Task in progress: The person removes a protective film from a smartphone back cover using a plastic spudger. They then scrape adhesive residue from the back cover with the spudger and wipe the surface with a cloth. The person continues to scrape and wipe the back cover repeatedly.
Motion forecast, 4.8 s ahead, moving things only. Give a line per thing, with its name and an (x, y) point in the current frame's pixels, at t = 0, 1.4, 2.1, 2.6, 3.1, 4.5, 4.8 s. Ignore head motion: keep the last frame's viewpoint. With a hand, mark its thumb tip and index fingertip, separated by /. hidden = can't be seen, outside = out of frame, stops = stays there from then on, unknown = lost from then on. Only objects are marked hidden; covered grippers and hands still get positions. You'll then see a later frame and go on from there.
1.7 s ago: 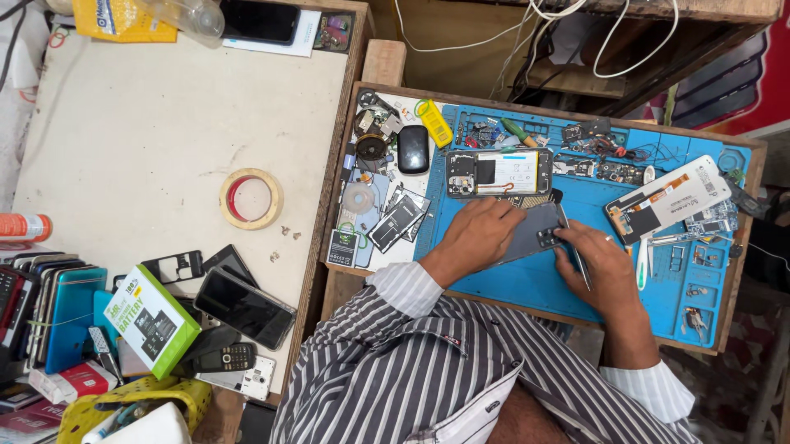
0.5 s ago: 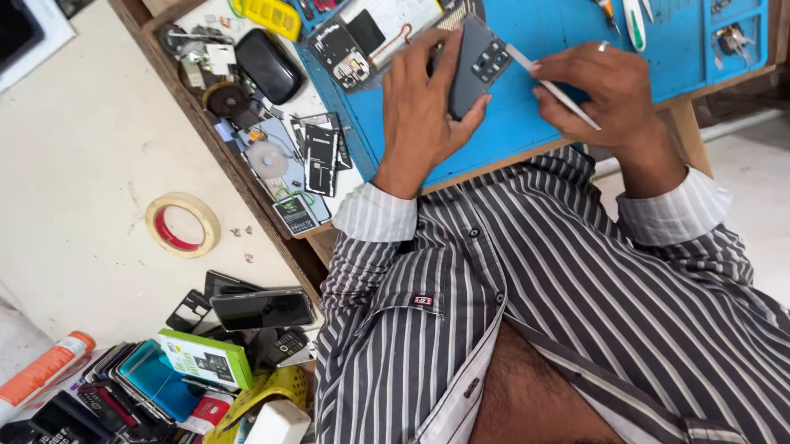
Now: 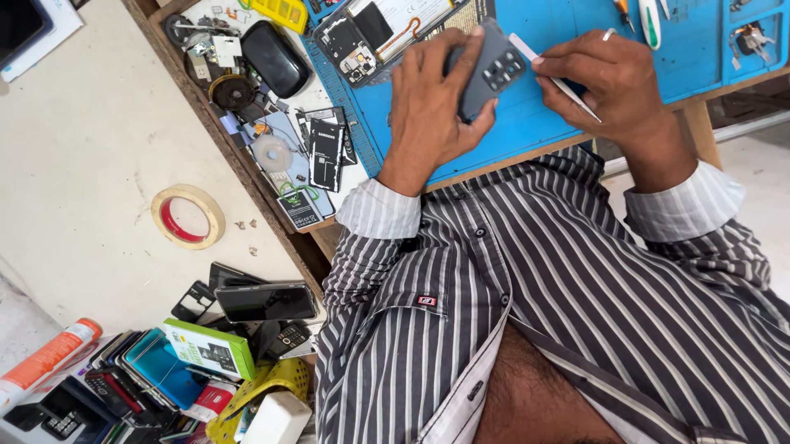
dark grey smartphone back cover: (472, 79) (462, 70) (452, 72) (472, 44) (487, 45) stops
silver flat-ended tweezers (spudger): (555, 79) (548, 44) (550, 43) (553, 39) (567, 32) (564, 9) (553, 30)
left hand: (489, 103)/(472, 27) (450, 57)/(443, 40) (438, 44)/(424, 36) (433, 17)/(428, 9) (440, 25)/(436, 24) (447, 47)/(442, 46) (439, 49)/(444, 45)
right hand: (543, 81)/(542, 70) (530, 43)/(524, 28) (531, 43)/(523, 28) (488, 47)/(511, 14) (502, 36)/(528, 12) (505, 29)/(531, 2) (497, 44)/(517, 22)

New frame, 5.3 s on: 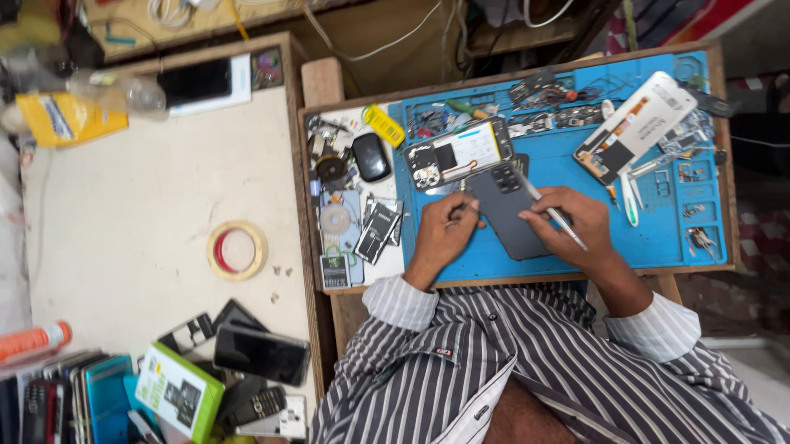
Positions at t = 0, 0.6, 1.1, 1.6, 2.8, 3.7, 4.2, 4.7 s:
dark grey smartphone back cover: (510, 212) (490, 222) (502, 212) (523, 202) (506, 228) (498, 227) stops
silver flat-ended tweezers (spudger): (552, 212) (522, 243) (542, 219) (572, 192) (574, 229) (543, 236) (539, 232) (521, 220)
left hand: (477, 204)/(481, 209) (466, 210)/(459, 215) (465, 212)/(462, 213) (471, 219)/(462, 227) (487, 247)/(456, 200) (508, 248)/(470, 195) stops
right hand: (520, 214)/(534, 202) (507, 240)/(503, 232) (518, 218)/(525, 213) (548, 193)/(553, 190) (559, 235)/(561, 226) (536, 237)/(537, 230) (532, 234)/(533, 227) (517, 220)/(517, 215)

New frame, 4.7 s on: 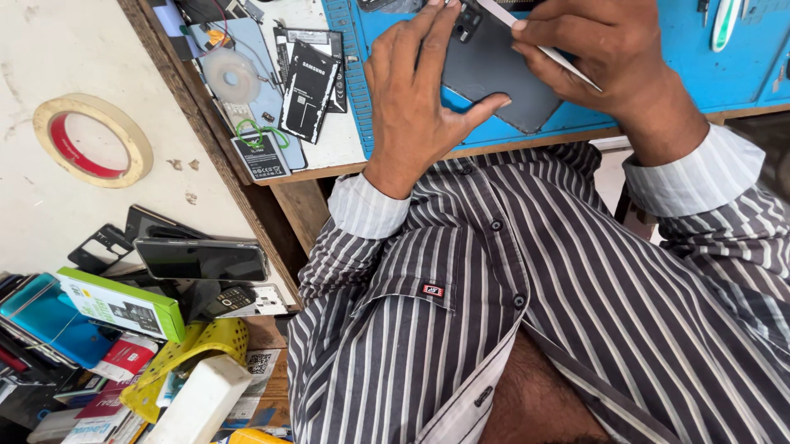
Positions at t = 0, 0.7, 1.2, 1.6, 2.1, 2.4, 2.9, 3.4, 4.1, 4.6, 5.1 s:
dark grey smartphone back cover: (496, 68) (494, 68) (490, 67) (495, 68) (497, 66) (492, 64) (495, 66) (495, 68) (495, 68) (474, 63) (490, 56)
silver flat-ended tweezers (spudger): (538, 41) (539, 46) (542, 52) (520, 38) (513, 33) (549, 54) (525, 38) (522, 33) (541, 28) (655, 43) (615, 72)
left hand: (506, 100)/(454, 7) (502, 98)/(453, 71) (503, 100)/(448, 89) (504, 101)/(449, 95) (503, 100)/(446, 98) (498, 100)/(445, 94) (498, 103)/(445, 96) (497, 104)/(447, 92) (496, 107)/(446, 94) (438, 59)/(406, 21) unknown
right hand: (530, 40)/(531, 34) (510, 45)/(518, 40) (516, 47)/(514, 39) (502, 34)/(496, 28) (504, 35)/(495, 26) (527, 52)/(521, 41) (502, 40)/(505, 32) (497, 36)/(494, 24) (507, 36)/(511, 14) (628, 42)/(631, 28) (605, 67)/(607, 54)

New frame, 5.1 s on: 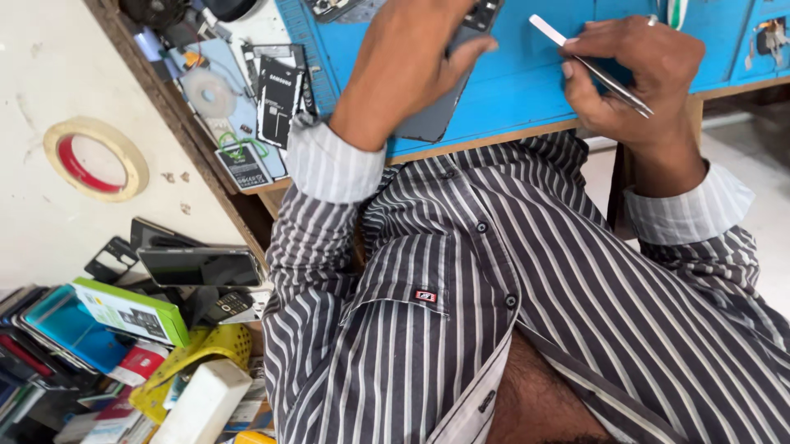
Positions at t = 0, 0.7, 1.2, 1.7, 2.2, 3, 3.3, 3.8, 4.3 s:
dark grey smartphone back cover: (461, 58) (481, 50) (484, 52) (483, 51) (482, 49) (486, 48) (494, 47) stops
silver flat-ended tweezers (spudger): (590, 65) (574, 91) (554, 90) (554, 89) (557, 81) (562, 84) (562, 90) (557, 83) (562, 87)
right hand: (580, 60)/(580, 48) (560, 79)/(567, 76) (537, 75)/(549, 75) (539, 76)/(549, 71) (543, 69)/(549, 62) (555, 76)/(560, 62) (554, 78)/(558, 66) (545, 67)/(553, 61) (552, 73)/(558, 64)

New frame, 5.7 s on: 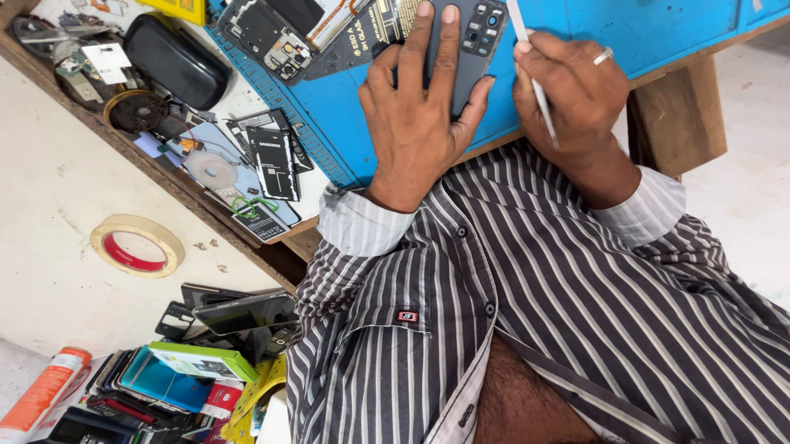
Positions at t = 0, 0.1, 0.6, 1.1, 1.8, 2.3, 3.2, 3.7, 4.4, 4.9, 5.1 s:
dark grey smartphone back cover: (454, 67) (451, 67) (450, 69) (440, 76) (440, 77) (441, 77) (441, 77) (444, 77) (441, 59) (433, 62) (438, 66)
silver flat-ended tweezers (spudger): (533, 72) (546, 76) (543, 76) (581, 65) (551, 91) (564, 87) (573, 79) (561, 66) outside outside outside
left hand: (485, 77)/(449, 16) (482, 78)/(447, 15) (484, 81)/(450, 18) (463, 94)/(445, 26) (460, 93)/(454, 24) (464, 93)/(455, 25) (464, 95)/(455, 27) (467, 92)/(458, 25) (467, 81)/(459, 1) (472, 83)/(464, 14) (476, 89)/(459, 14)
right hand: (525, 64)/(523, 53) (532, 68)/(532, 56) (524, 62)/(523, 53) (557, 60)/(553, 43) (527, 77)/(531, 70) (543, 72)/(539, 65) (551, 65)/(543, 59) (545, 61)/(537, 56) outside outside outside

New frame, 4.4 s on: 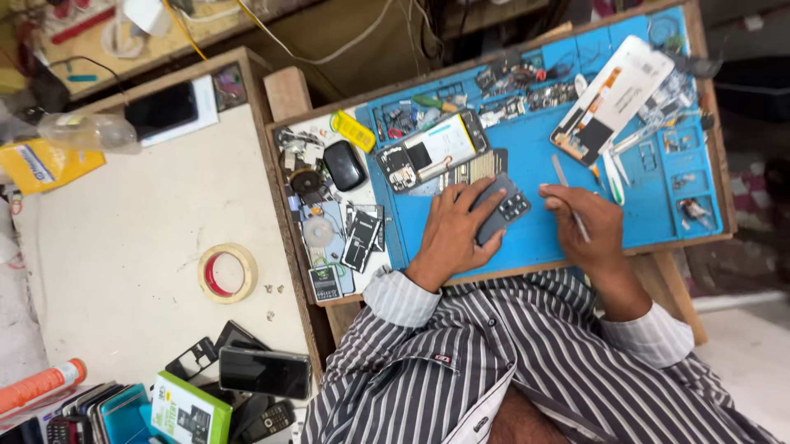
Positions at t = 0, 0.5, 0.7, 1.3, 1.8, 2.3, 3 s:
dark grey smartphone back cover: (486, 216) (481, 216) (484, 219) (469, 221) (471, 234) (478, 205) (475, 196)
silver flat-ended tweezers (spudger): (570, 197) (540, 189) (538, 189) (530, 188) (554, 187) (553, 188) (543, 199)
left hand: (498, 233)/(502, 191) (501, 235)/(504, 197) (503, 239)/(501, 195) (465, 264)/(450, 220) (457, 269)/(460, 227) (448, 231)/(415, 178) (422, 193)/(426, 179)
right hand: (543, 196)/(544, 185) (520, 193)/(517, 183) (521, 191)/(517, 183) (518, 193)/(511, 187) (521, 193)/(529, 179) (534, 191)/(533, 188) (522, 206)/(521, 200)

